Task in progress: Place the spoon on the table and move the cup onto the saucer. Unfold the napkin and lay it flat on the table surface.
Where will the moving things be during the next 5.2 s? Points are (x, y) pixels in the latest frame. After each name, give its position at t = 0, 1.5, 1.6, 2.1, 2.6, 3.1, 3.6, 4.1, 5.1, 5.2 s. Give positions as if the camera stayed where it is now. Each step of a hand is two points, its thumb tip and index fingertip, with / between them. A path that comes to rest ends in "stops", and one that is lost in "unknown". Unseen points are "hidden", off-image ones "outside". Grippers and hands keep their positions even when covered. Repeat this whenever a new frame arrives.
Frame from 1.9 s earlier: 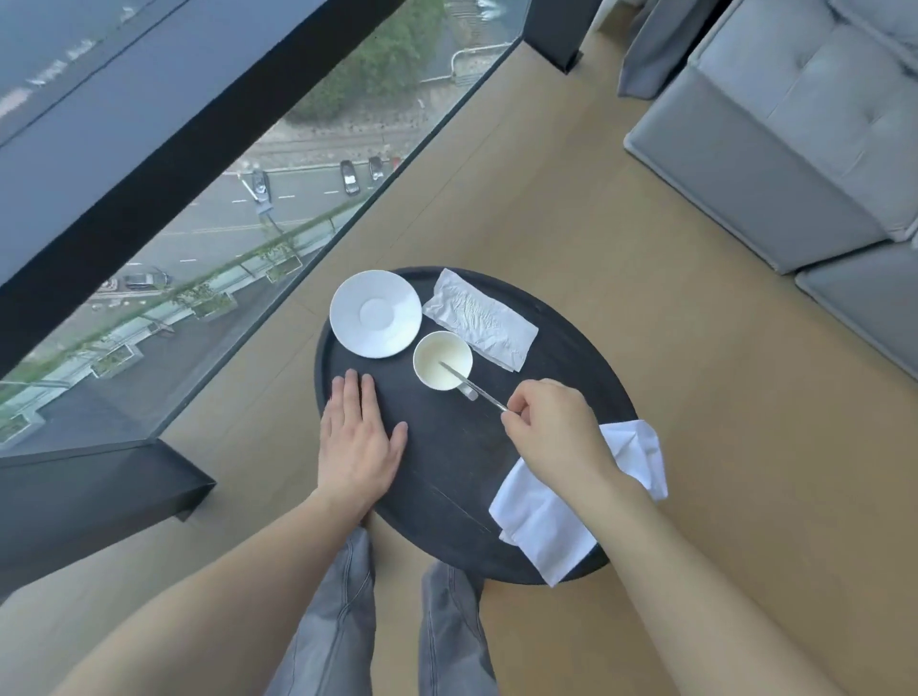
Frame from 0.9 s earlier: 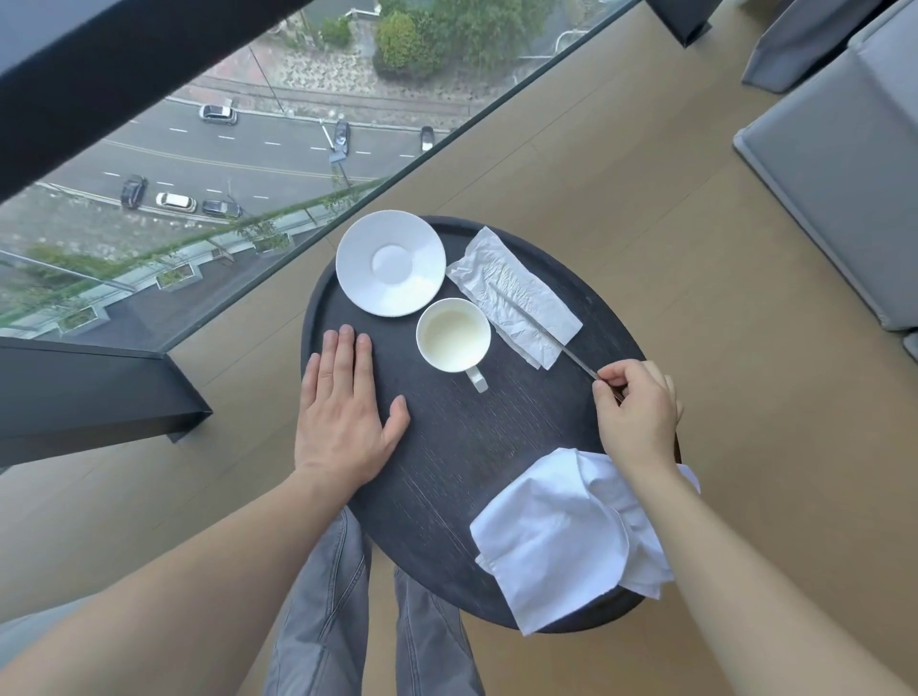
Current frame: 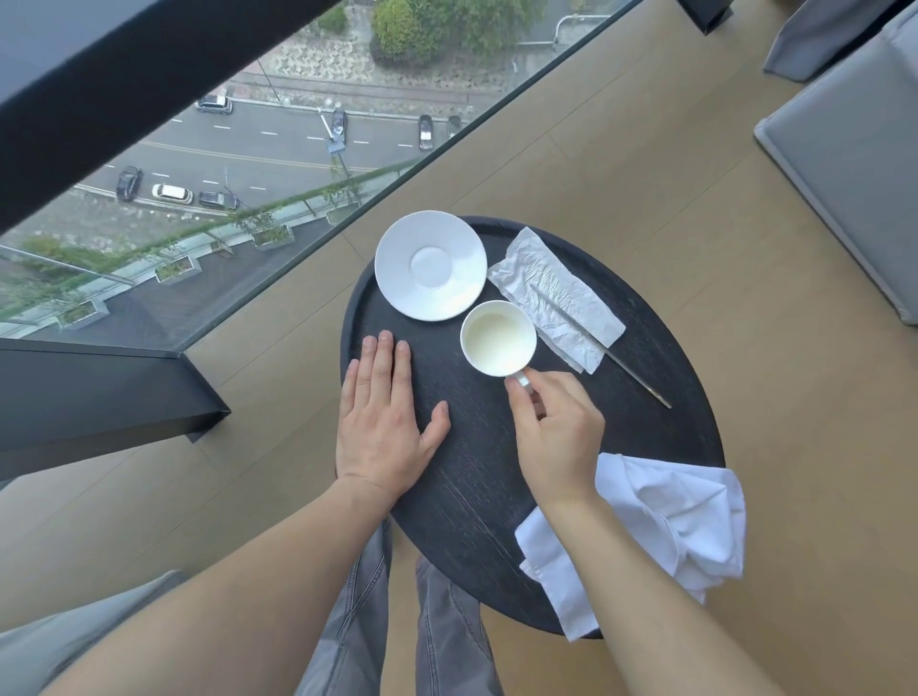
white cup of milk: (498, 339) (431, 254) stops
white cloth napkin: (645, 528) (645, 528) (645, 528) (655, 571) (681, 585) outside hidden hidden outside (637, 649)
left hand: (436, 398)/(391, 343) (435, 400)/(392, 348) (430, 406)/(394, 351) (615, 521)/(622, 473) (612, 622)/(585, 629) (621, 676)/(574, 642) unknown
right hand: (520, 381)/(517, 375) (509, 364)/(529, 345) (565, 420)/(580, 403) (664, 559)/(674, 560) (701, 577)/(685, 558) (741, 647)/(771, 663) outside unknown

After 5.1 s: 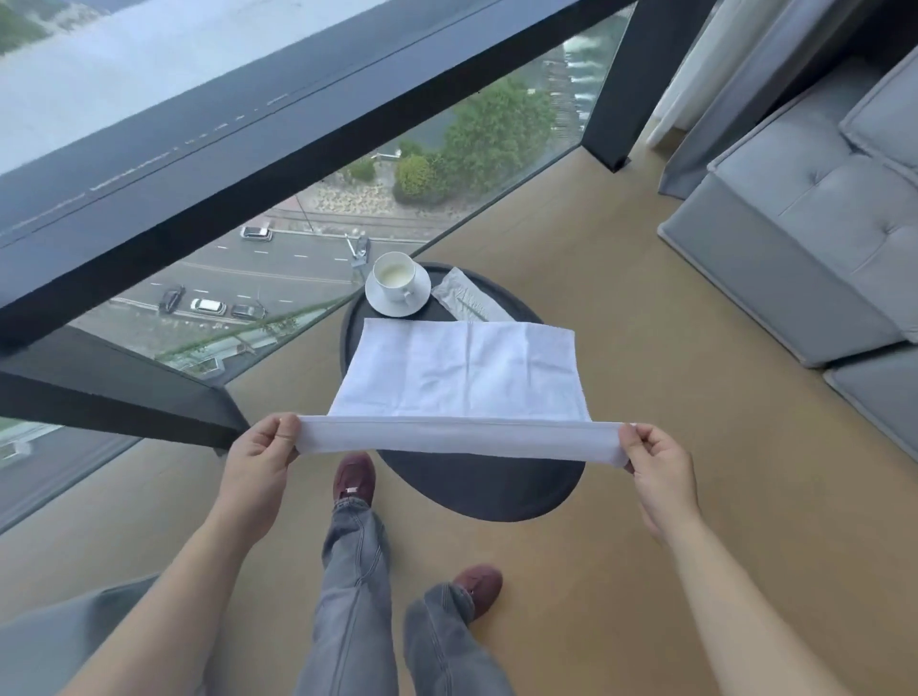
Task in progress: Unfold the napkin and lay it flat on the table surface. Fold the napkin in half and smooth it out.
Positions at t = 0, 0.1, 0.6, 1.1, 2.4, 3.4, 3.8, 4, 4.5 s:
white cloth napkin: (465, 395) (462, 406) (462, 405) (456, 401) (477, 409) (468, 387) (451, 400) (446, 401) (443, 401)
left hand: (297, 411)/(317, 427) (304, 417)/(323, 432) (346, 356)/(341, 374) (350, 368)/(339, 359) (491, 424)/(486, 383) (477, 356)/(480, 361) (406, 373)/(405, 381) (393, 379)/(393, 384) (449, 402)/(446, 373)
right hand: (622, 430)/(613, 435) (612, 438)/(605, 443) (581, 364)/(578, 378) (567, 366)/(580, 371) (585, 428)/(594, 438) (471, 409)/(469, 382) (405, 445)/(405, 435) (396, 448)/(394, 444) (460, 402)/(466, 376)

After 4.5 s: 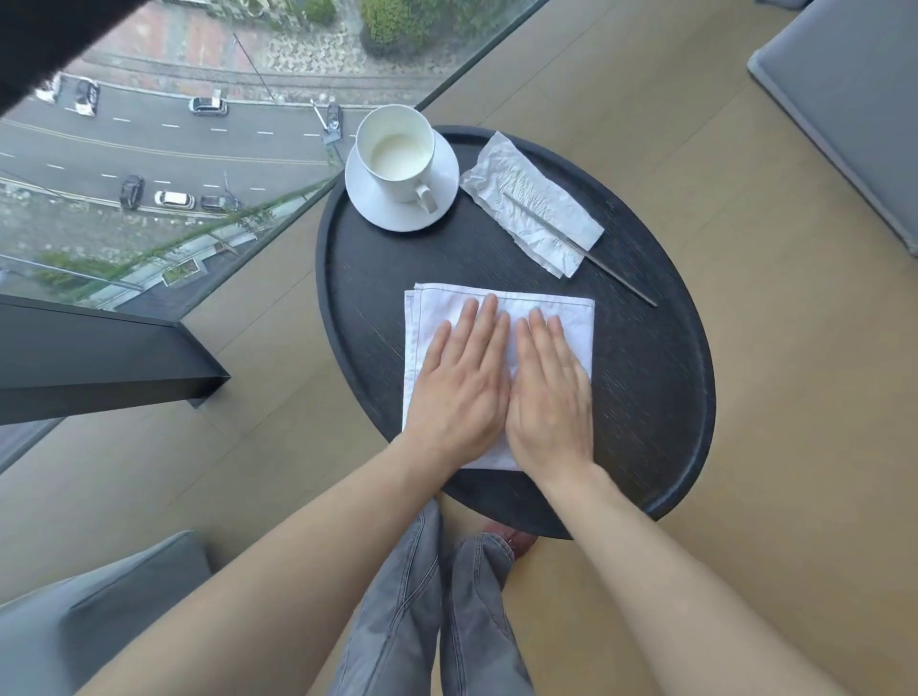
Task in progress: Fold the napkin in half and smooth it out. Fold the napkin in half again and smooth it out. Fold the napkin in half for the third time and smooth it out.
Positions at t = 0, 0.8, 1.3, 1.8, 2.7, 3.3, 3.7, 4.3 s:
white cloth napkin: (499, 376) (496, 388) (520, 411) (600, 283) (527, 410) (521, 410) (527, 411) (531, 412)
left hand: (505, 371)/(494, 321) (509, 305)/(512, 293) (505, 326)/(478, 326) (511, 212)/(517, 225) (441, 354)/(430, 383) (525, 419)/(526, 362) (508, 427)/(486, 360) (521, 435)/(522, 369)
right hand: (523, 370)/(528, 325) (579, 315)/(573, 302) (596, 351)/(618, 363) (748, 257)/(724, 264) (616, 385)/(614, 402) (543, 415)/(552, 367) (557, 420)/(612, 376) (602, 434)/(603, 419)

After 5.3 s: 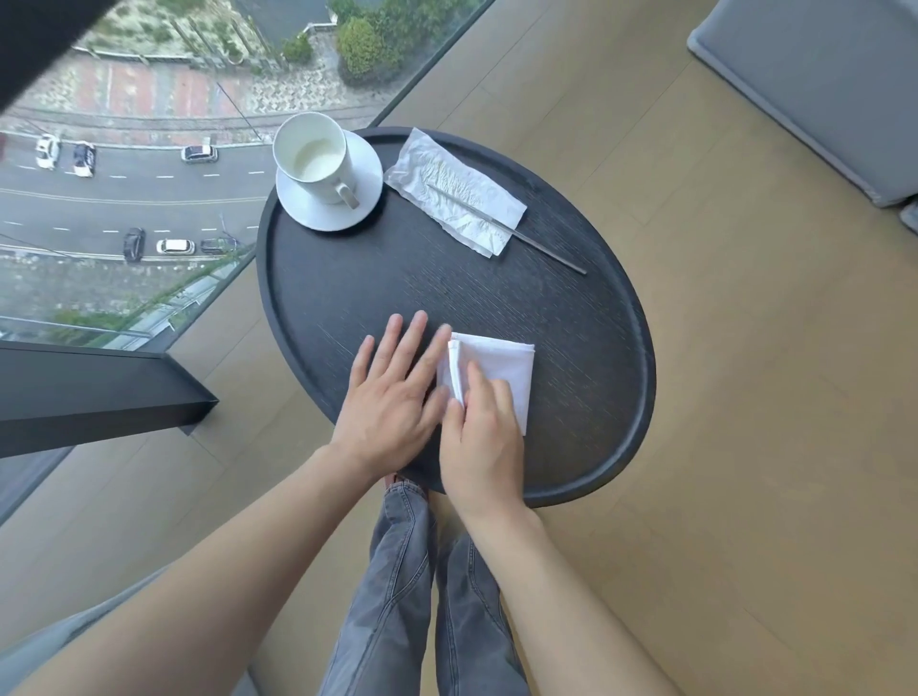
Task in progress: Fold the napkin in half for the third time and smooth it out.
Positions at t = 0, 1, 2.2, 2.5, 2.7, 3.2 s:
white cloth napkin: (480, 377) (481, 387) (421, 285) (418, 282) (418, 279) (414, 256)
left hand: (440, 383)/(437, 329) (455, 376)/(462, 352) (383, 279)/(403, 262) (390, 295)/(410, 253) (406, 298)/(417, 246) (397, 271)/(413, 219)
right hand: (456, 398)/(471, 357) (516, 378)/(510, 351) (438, 313)/(455, 275) (421, 317)/(456, 273) (419, 310)/(453, 270) (406, 292)/(446, 253)

